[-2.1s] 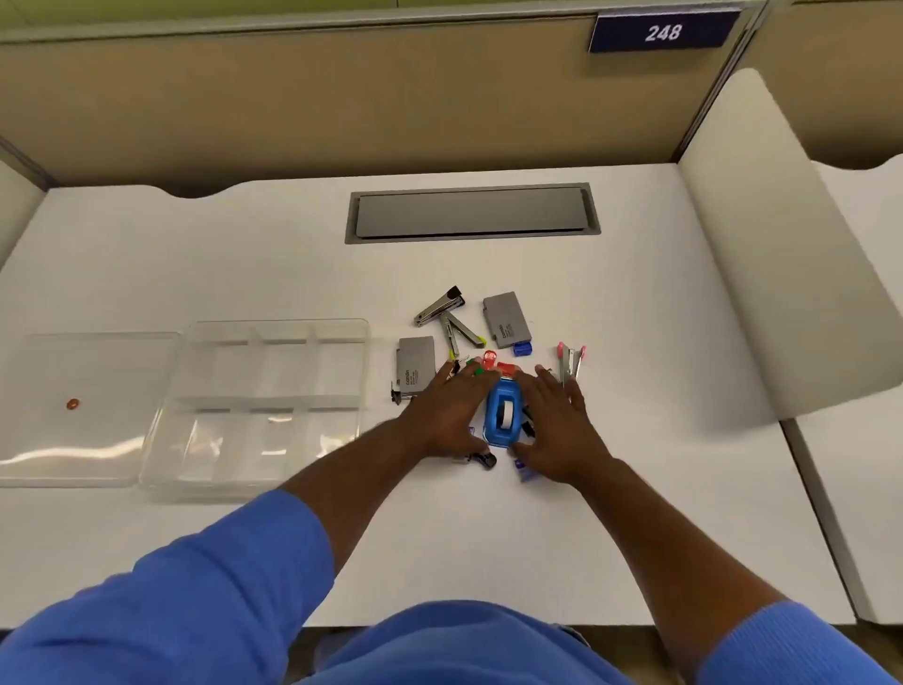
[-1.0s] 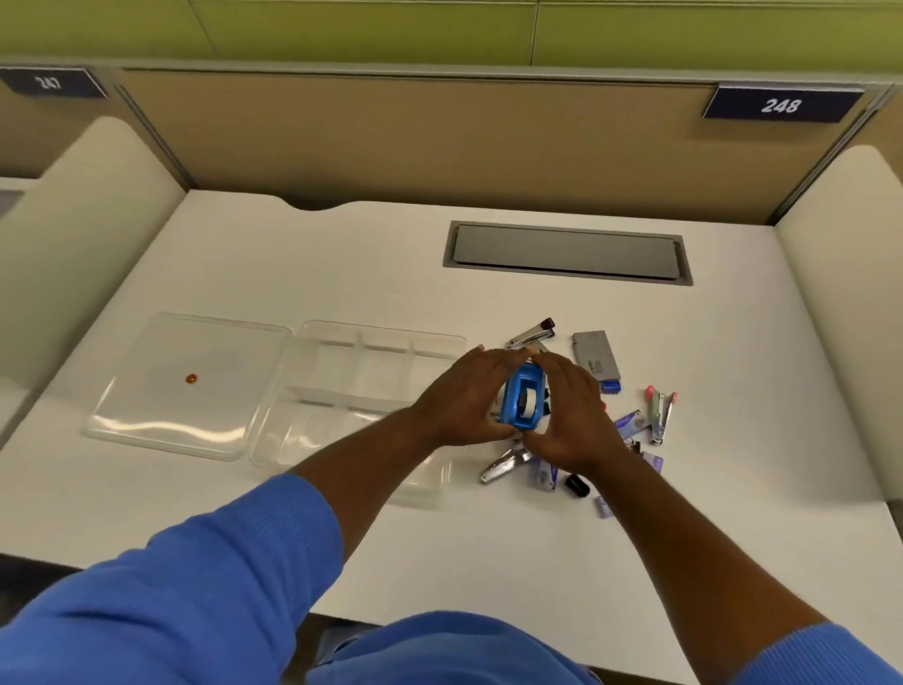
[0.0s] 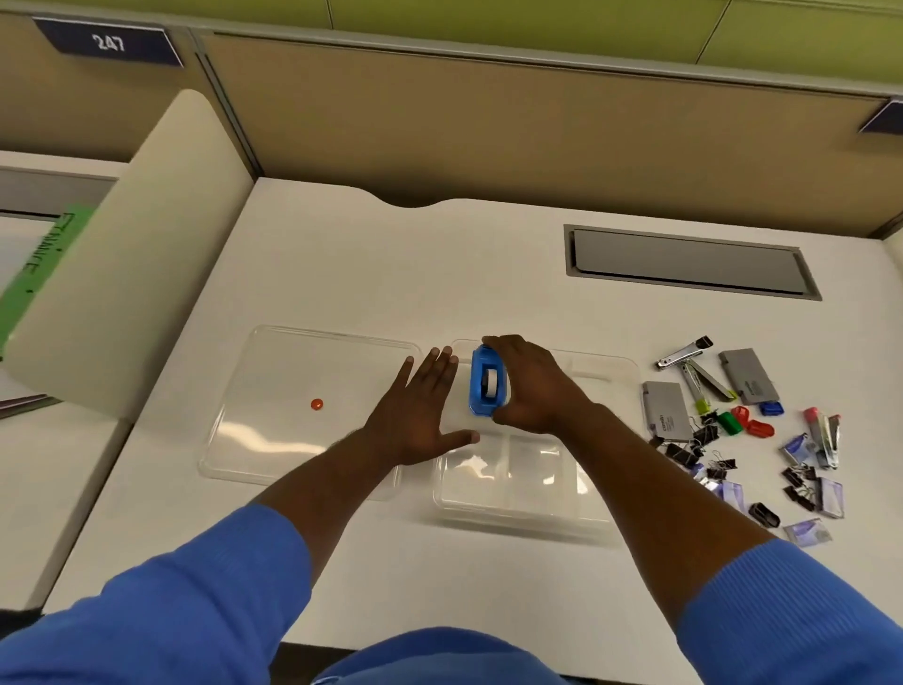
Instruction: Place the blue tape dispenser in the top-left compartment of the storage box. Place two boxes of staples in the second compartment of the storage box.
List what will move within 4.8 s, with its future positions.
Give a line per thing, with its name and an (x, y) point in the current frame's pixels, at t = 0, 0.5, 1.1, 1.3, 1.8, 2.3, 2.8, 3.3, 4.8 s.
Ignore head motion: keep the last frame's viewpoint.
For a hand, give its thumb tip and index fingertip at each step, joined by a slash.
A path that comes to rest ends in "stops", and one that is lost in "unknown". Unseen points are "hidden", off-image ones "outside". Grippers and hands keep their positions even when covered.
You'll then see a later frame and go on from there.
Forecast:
blue and white staple box: (799, 449) (799, 449) (799, 449) (799, 449) (799, 449) (799, 449) (799, 449) (803, 454) (640, 432)
blue and white staple box: (831, 497) (831, 497) (831, 497) (831, 497) (831, 497) (831, 497) (828, 499) (824, 502) (670, 433)
left hand: (476, 430)/(450, 354) (471, 428)/(449, 356) (474, 414)/(449, 345) (488, 414)/(463, 343) (611, 445)/(582, 367) (739, 471)/(709, 397) (789, 480)/(789, 423) (784, 454)/(831, 436) (652, 457)/(651, 415)
right hand: (489, 418)/(489, 342) (482, 422)/(477, 351) (479, 404)/(490, 347) (490, 408)/(508, 347) (612, 437)/(631, 374) (735, 466)/(748, 410) (816, 504)/(818, 456) (846, 531)/(847, 482) (675, 463)/(681, 416)

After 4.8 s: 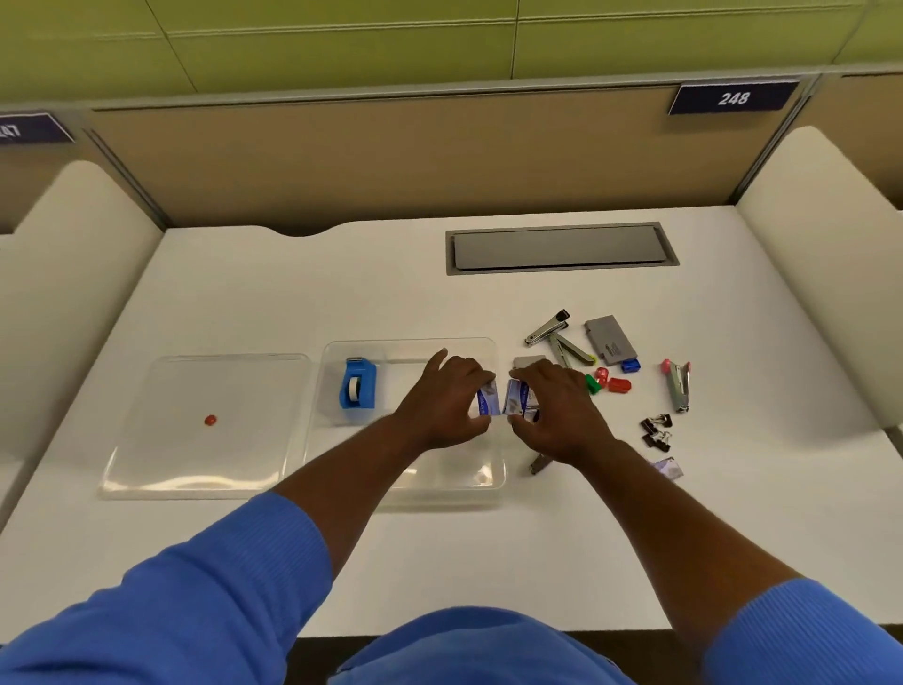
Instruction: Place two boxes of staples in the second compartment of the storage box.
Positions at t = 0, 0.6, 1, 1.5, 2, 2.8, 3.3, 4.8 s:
blue and white staple box: (488, 400) (404, 379) (398, 382) (397, 387) (396, 391) (396, 391) (396, 391) hidden
blue and white staple box: (515, 397) (431, 377) (418, 379) (414, 389) (414, 389) (414, 389) (414, 389) hidden
blue and white staple box: (590, 451) (590, 451) (590, 451) (590, 451) (590, 455) (591, 460) (589, 450) (398, 381)
blue and white staple box: (669, 469) (669, 469) (669, 469) (669, 469) (669, 469) (657, 472) (652, 463) (425, 374)
left hand: (485, 417)/(485, 381) (401, 395)/(398, 359) (393, 395)/(393, 359) (420, 404)/(415, 353) (512, 440)/(515, 387) (610, 479)/(606, 426) (605, 471)/(599, 428) (396, 394)/(390, 366)
right hand: (505, 419)/(510, 378) (421, 393)/(426, 358) (413, 390)/(412, 356) (428, 407)/(438, 359) (515, 447)/(532, 400) (648, 486)/(668, 454) (657, 482)/(657, 443) (420, 389)/(412, 349)

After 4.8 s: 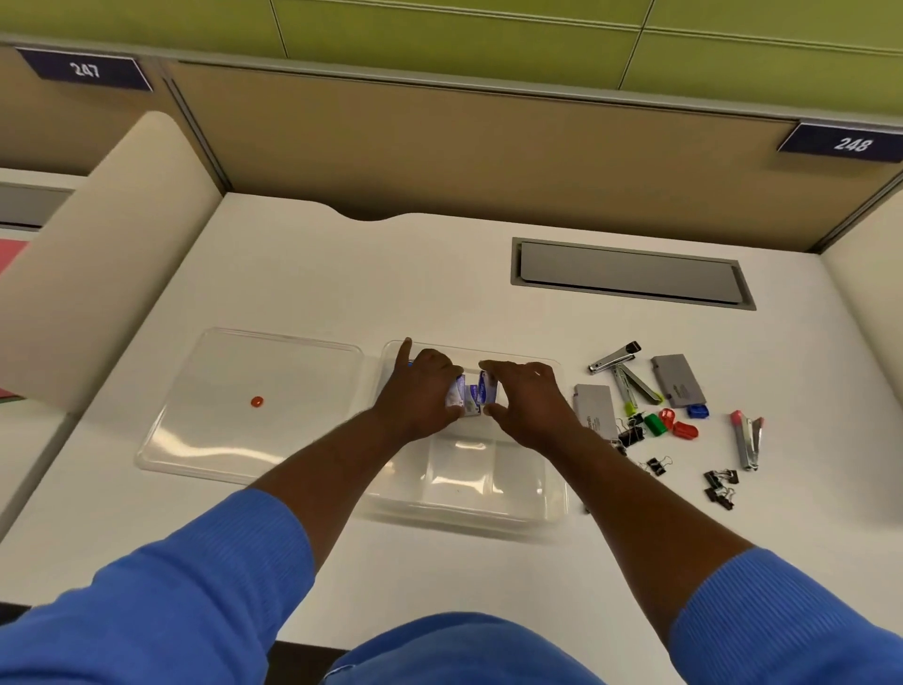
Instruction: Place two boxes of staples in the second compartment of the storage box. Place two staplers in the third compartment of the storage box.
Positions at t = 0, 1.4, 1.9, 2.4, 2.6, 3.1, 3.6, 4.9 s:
black-tipped metal stapler: (614, 357) (614, 357) (614, 357) (621, 355) (618, 355) (619, 358) (621, 355) (507, 358)
yellow-green-tipped metal stapler: (634, 387) (634, 387) (634, 387) (628, 380) (624, 381) (624, 381) (642, 383) (534, 382)
left hand: (461, 408)/(456, 376) (556, 437)/(550, 372) (603, 417)/(605, 372) (613, 369)/(610, 350) (611, 359)/(600, 355) (610, 364)/(601, 361) (617, 366)/(603, 362) (500, 371)/(488, 375)
right hand: (487, 406)/(484, 363) (558, 438)/(580, 382) (630, 420)/(634, 392) (633, 390)/(639, 375) (625, 389)/(634, 373) (631, 390)/(634, 374) (653, 395)/(655, 376) (541, 394)/(545, 377)

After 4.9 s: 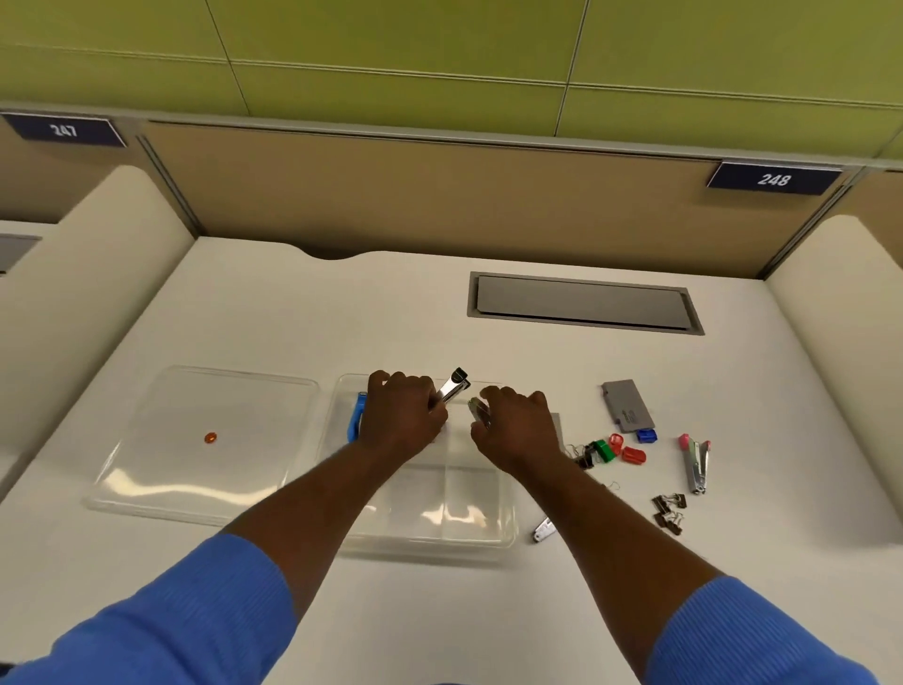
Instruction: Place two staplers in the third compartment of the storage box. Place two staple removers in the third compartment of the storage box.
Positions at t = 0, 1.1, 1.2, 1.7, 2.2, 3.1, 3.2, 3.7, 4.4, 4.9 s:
black-tipped metal stapler: (449, 388) (450, 373) (465, 376) (478, 402) (482, 411) (489, 425) (489, 425) (489, 425) (489, 425) hidden
yellow-green-tipped metal stapler: (480, 411) (463, 429) stops
blue-tipped metal stapler: (545, 530) (545, 530) (545, 530) (545, 530) hidden hidden hidden (564, 512) (568, 494) (522, 425)
pink-tipped metal stapler: (696, 463) (696, 463) (696, 463) (696, 463) (696, 463) (696, 463) (696, 463) (699, 448) (678, 455) (602, 409)
left hand: (439, 401)/(429, 405) (446, 390)/(433, 398) (454, 390)/(443, 398) (463, 448)/(444, 380) (461, 452)/(442, 380) (604, 503)/(604, 457) (613, 506)/(609, 464) (568, 531)/(570, 492) (575, 507)/(568, 481) (530, 439)/(522, 407)
right hand: (481, 423)/(487, 406) (448, 373)/(463, 370) (451, 373)/(469, 364) (463, 412)/(486, 398) (464, 407)/(481, 385) (621, 473)/(630, 448) (637, 478)/(646, 454) (680, 478)/(695, 452) (682, 474)/(697, 442) (590, 422)/(610, 388)

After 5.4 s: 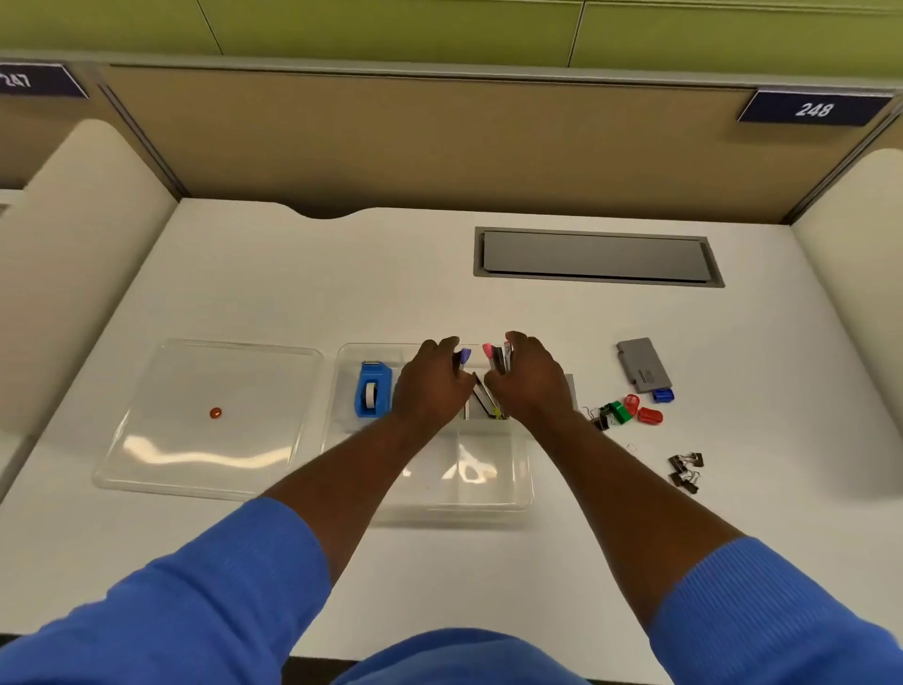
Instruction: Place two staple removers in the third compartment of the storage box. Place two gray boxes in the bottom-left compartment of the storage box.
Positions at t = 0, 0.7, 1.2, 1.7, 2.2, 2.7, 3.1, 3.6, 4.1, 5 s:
blue-tipped metal stapler: (461, 359) (447, 359) (478, 359) (496, 372) (498, 380) stops
pink-tipped metal stapler: (498, 359) (470, 393) stops
left hand: (466, 372)/(453, 338) (455, 371)/(439, 337) (477, 366)/(473, 340) (466, 396)/(451, 345) (468, 396)/(451, 346) (520, 409)/(506, 356) (588, 419)/(578, 370) (600, 399)/(574, 362) (585, 403)/(557, 369) (603, 408)/(565, 383)
right hand: (490, 364)/(506, 346) (474, 375)/(478, 354) (474, 373)/(480, 358) (494, 382)/(512, 379) (493, 391)/(509, 375) (530, 414)/(549, 389) (611, 424)/(622, 401) (655, 399)/(662, 381) (637, 379)/(653, 352) (641, 383)/(659, 352)

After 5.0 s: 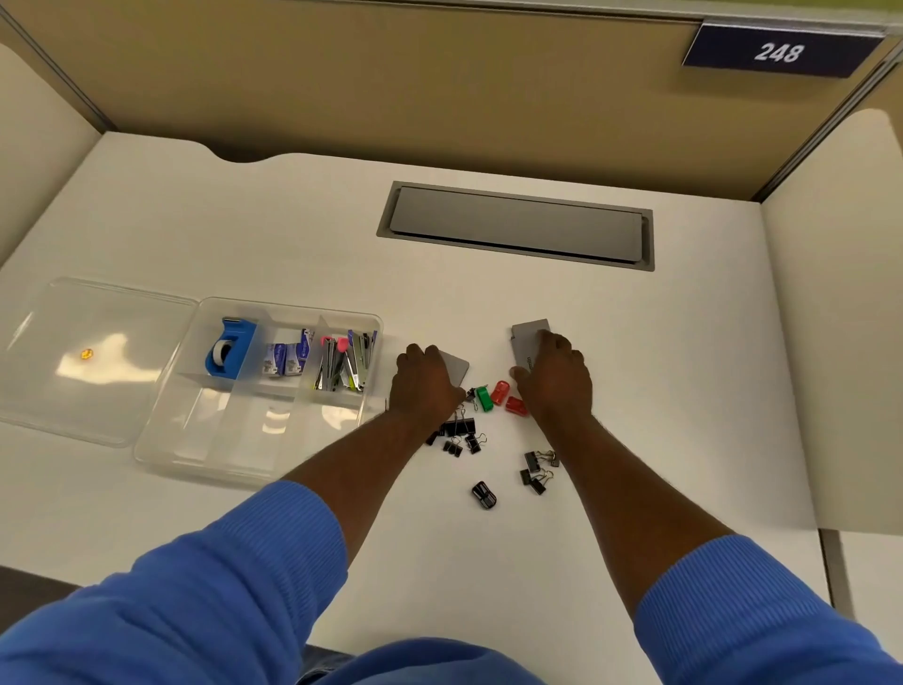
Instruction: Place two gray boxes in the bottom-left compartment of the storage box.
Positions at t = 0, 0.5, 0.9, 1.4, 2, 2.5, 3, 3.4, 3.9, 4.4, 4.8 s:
flat gray box: (450, 371) (452, 348) (431, 345) (279, 348) (142, 384) (110, 375) (99, 375) (122, 380) (147, 410) (165, 421) (166, 417)
flat gray box: (529, 345) (529, 330) (486, 328) (321, 345) (153, 396) (117, 426) (95, 437) (63, 459) (63, 459) hidden hidden
left hand: (465, 392)/(432, 361) (464, 371)/(434, 340) (446, 370)/(411, 331) (306, 372)/(273, 323) (166, 410)/(151, 367) (137, 397)/(122, 359) (127, 397)/(113, 357) (143, 403)/(146, 359) (145, 402)/(152, 359) (156, 403)/(166, 361) (158, 400)/(164, 350)
right hand: (515, 370)/(544, 337) (512, 358)/(549, 318) (467, 360)/(502, 318) (321, 370)/(359, 333) (172, 420)/(211, 386) (135, 438)/(185, 404) (144, 406)/(183, 409) (147, 374)/(170, 352) (169, 392)/(196, 373) (191, 411)/(198, 388) (162, 408)/(197, 369)

